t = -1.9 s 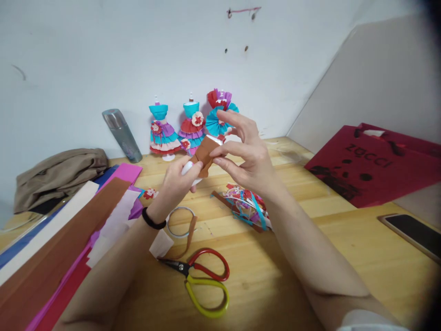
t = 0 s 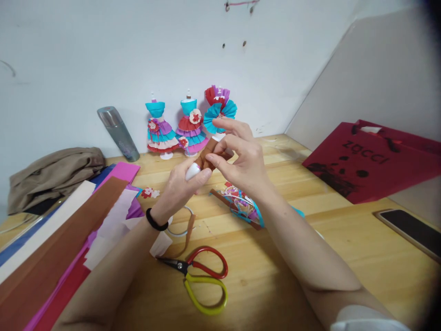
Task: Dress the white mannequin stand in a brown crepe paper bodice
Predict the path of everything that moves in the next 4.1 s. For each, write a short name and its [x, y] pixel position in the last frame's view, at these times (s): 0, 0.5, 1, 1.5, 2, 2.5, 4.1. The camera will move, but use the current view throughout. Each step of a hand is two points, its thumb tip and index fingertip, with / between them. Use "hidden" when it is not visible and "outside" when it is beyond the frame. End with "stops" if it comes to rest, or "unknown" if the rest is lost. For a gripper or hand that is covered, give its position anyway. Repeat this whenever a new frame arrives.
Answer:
white mannequin stand: [194, 171] [196, 173] [191, 176] [197, 180] [198, 182] [181, 190] [192, 174]
brown crepe paper bodice: [207, 154] [208, 158] [199, 151] [206, 156] [208, 158] [181, 160] [196, 149]
left hand: [213, 169]/[206, 173] [202, 168]/[201, 179] [190, 157]/[198, 171] [198, 162]/[204, 179] [201, 165]/[209, 179] [183, 164]/[195, 184] [181, 154]/[191, 156]
right hand: [209, 154]/[213, 160] [209, 154]/[216, 162] [216, 143]/[218, 141] [218, 142]/[218, 145] [218, 141]/[220, 149] [203, 158]/[195, 161] [190, 170]/[188, 157]

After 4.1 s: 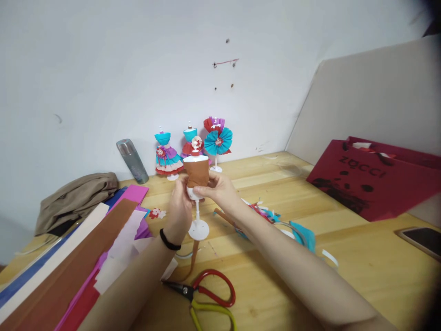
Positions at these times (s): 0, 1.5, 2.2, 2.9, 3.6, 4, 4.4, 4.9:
white mannequin stand: [195, 194] [201, 192] [206, 197] [200, 194] [203, 194] [208, 197] [212, 202] [215, 204]
brown crepe paper bodice: [197, 172] [199, 171] [202, 176] [195, 173] [198, 175] [205, 176] [212, 177] [216, 180]
left hand: [185, 177]/[194, 178] [195, 183]/[203, 179] [204, 187]/[209, 180] [198, 183]/[201, 180] [201, 184]/[203, 182] [205, 185]/[208, 187] [210, 188]/[214, 193] [213, 191]/[216, 195]
right hand: [192, 191]/[191, 179] [200, 186]/[198, 183] [206, 190]/[199, 183] [201, 184]/[200, 182] [204, 180]/[204, 180] [218, 163]/[216, 160] [219, 164]/[220, 161] [226, 158]/[226, 165]

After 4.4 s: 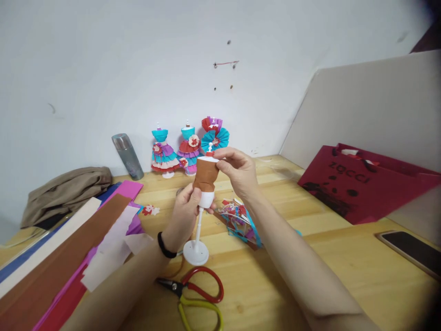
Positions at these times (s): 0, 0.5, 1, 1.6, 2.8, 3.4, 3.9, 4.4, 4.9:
white mannequin stand: [205, 199] [208, 201] [196, 193] [196, 191] [209, 202] [204, 201] [202, 199] [191, 186] [193, 184]
brown crepe paper bodice: [206, 175] [211, 177] [211, 178] [212, 177] [213, 177] [208, 176] [208, 174] [194, 162] [190, 154]
left hand: [204, 185]/[208, 190] [207, 188]/[210, 193] [206, 192]/[202, 177] [206, 192]/[203, 177] [207, 189]/[212, 192] [204, 185]/[210, 196] [204, 183]/[209, 195] [187, 170]/[196, 182] [183, 170]/[197, 181]
right hand: [214, 161]/[216, 159] [221, 156]/[220, 163] [214, 167]/[215, 157] [216, 161]/[216, 169] [228, 154]/[229, 166] [218, 158]/[222, 167] [217, 160]/[223, 167] [220, 152]/[217, 162] [186, 190]/[192, 192]

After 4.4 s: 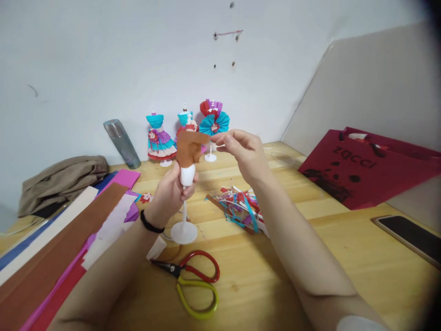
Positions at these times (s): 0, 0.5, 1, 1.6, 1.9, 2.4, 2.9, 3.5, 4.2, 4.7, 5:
white mannequin stand: [187, 174] [189, 171] [202, 164] [203, 246] [205, 246] [205, 218] [203, 214] [198, 203] [199, 193] [199, 210] [202, 215]
brown crepe paper bodice: [189, 148] [185, 139] [198, 139] [182, 240] [185, 241] [188, 207] [186, 200] [185, 190] [189, 179] [184, 198] [186, 204]
narrow brown paper strip: [178, 250] [178, 250] [178, 250] [180, 241] [181, 238] [182, 234] [165, 223] [146, 211] [194, 207] stops
left hand: [183, 157]/[192, 169] [178, 157]/[193, 168] [180, 172]/[181, 184] [190, 292]/[183, 315] [154, 216]/[159, 218] [177, 243]/[179, 253] [176, 243]/[172, 253] [152, 201]/[148, 207] unknown
right hand: [218, 136]/[215, 147] [181, 177]/[187, 179] [194, 167]/[199, 165] [205, 256]/[197, 240] [208, 256]/[196, 231] [201, 227]/[202, 209] [196, 225]/[198, 210] [192, 211]/[195, 205] [193, 198]/[199, 197] [192, 219]/[197, 208] [196, 226]/[197, 215]

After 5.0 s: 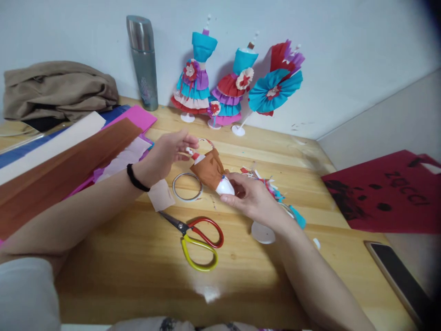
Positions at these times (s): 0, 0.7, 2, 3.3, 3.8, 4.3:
white mannequin stand: [225, 187] [206, 212] [217, 217] [226, 232] [231, 238] [230, 239]
brown crepe paper bodice: [209, 170] [186, 211] [202, 221] [210, 230] stops
left hand: [190, 133]/[197, 144] [204, 188]/[201, 194] [218, 208]/[198, 220] [195, 228]/[191, 231] [204, 233]/[199, 234] [209, 240]/[206, 242]
right hand: [217, 197]/[217, 185] [204, 223]/[199, 197] [218, 224]/[207, 206] [228, 237]/[218, 231] [224, 237]/[220, 227] [223, 232]/[220, 225]

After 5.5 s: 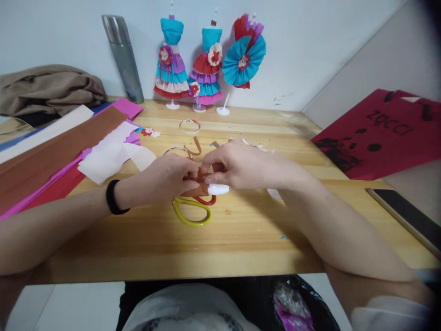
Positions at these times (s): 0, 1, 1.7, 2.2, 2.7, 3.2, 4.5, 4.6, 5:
white mannequin stand: [218, 188] [214, 188] [214, 188] [214, 188] [212, 187] [216, 177] [216, 179] [216, 178] [214, 184]
left hand: [198, 184]/[189, 189] [191, 176]/[184, 184] [189, 176]/[186, 181] [190, 175]/[191, 182] [192, 174]/[188, 179] [186, 173]/[184, 180] [188, 169]/[188, 178] [189, 173]/[189, 179] [185, 171]/[186, 175]
right hand: [212, 178]/[210, 183] [204, 179]/[209, 183] [202, 180]/[211, 182] [202, 177]/[210, 184] [203, 176]/[206, 180] [204, 176]/[197, 172] [203, 176]/[201, 181] [202, 177]/[202, 180] [201, 172]/[205, 178]

